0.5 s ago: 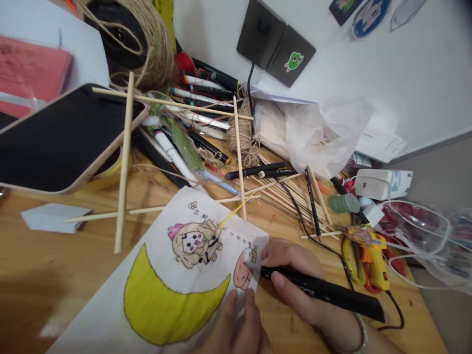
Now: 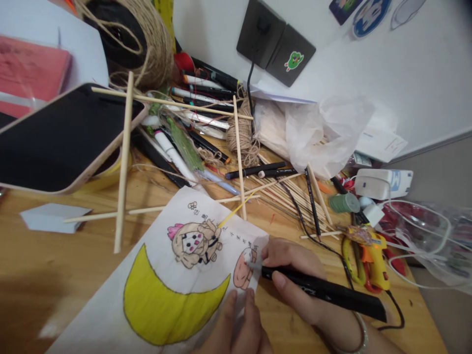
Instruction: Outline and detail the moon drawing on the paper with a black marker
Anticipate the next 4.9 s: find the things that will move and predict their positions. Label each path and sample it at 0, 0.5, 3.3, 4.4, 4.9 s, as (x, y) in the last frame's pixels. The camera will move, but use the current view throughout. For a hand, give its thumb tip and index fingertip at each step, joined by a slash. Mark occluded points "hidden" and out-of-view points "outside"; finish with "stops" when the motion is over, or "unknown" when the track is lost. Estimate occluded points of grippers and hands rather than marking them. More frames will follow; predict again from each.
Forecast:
right hand: (274, 275)/(264, 275) (276, 273)/(267, 271) (278, 270)/(271, 267) (273, 265)/(265, 262) (273, 269)/(264, 265)

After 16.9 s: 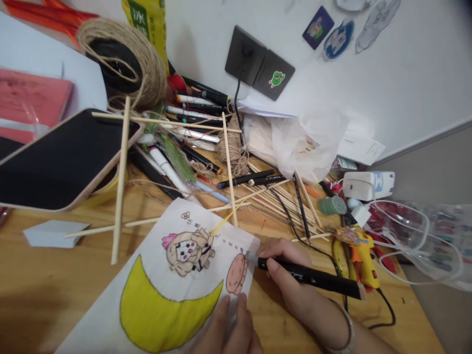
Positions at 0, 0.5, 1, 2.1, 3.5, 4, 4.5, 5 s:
white paper with moon drawing: (176, 293) (195, 254) (209, 227) (231, 250) (246, 258) (252, 291) (254, 289) (252, 285)
black marker: (307, 276) (274, 263) (289, 283) (311, 281) (364, 287) (334, 278) (309, 268) (304, 267)
black marker cap: hidden hidden hidden (202, 248) (266, 305) hidden hidden hidden
right hand: (266, 260)/(262, 264) (251, 239)/(243, 234) (276, 255)/(271, 241) (302, 259)/(297, 237) (326, 264)/(319, 274) (290, 272)/(301, 281) (279, 273)/(286, 283) (273, 271)/(283, 283)

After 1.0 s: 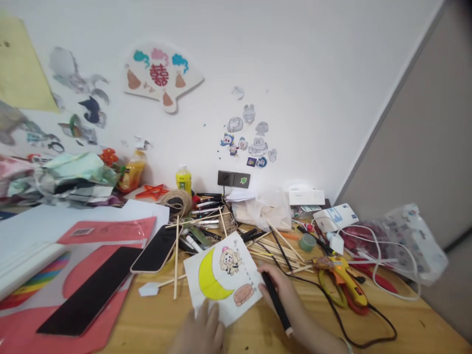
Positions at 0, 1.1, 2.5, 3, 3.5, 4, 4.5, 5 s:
white paper with moon drawing: (223, 279) (236, 284) (246, 289) (252, 309) (257, 314) stops
black marker: (276, 300) (286, 292) (310, 281) (299, 285) (289, 288) stops
black marker cap: hidden (219, 282) (273, 336) hidden hidden hidden hidden hidden
left hand: (219, 339)/(219, 329) (225, 288)/(224, 287) (276, 351)/(277, 329) outside outside outside stops
right hand: (263, 281)/(257, 272) (273, 274)/(270, 263) (283, 271)/(286, 282) (272, 288)/(281, 294) (272, 298)/(277, 304) stops

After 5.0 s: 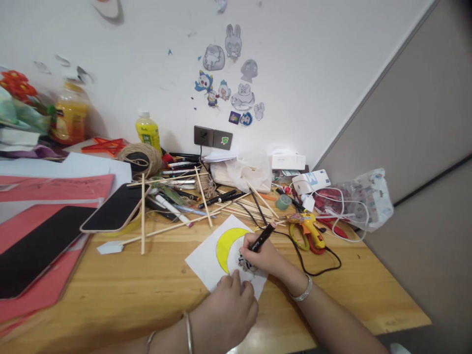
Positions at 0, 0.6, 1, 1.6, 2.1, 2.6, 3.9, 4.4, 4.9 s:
white paper with moon drawing: (228, 262) (227, 261) (223, 257) (223, 258) (223, 258) (223, 258) (231, 258) (224, 280) (227, 289)
black marker cap: hidden hidden hidden hidden hidden hidden (214, 238) (216, 238) (223, 244)
left hand: (252, 312)/(248, 301) (248, 309)/(244, 300) (245, 303)/(241, 296) (246, 303)/(241, 296) (245, 303)/(241, 297) (245, 303)/(241, 297) (214, 249)/(215, 237) (219, 253)/(218, 241) (225, 263)/(231, 239)
right hand: (243, 251)/(247, 255) (246, 247)/(251, 252) (242, 250)/(247, 255) (242, 250)/(246, 255) (242, 251)/(246, 255) (243, 252)/(246, 256) (254, 230)/(248, 226) (247, 233)/(243, 226) (245, 253)/(249, 256)

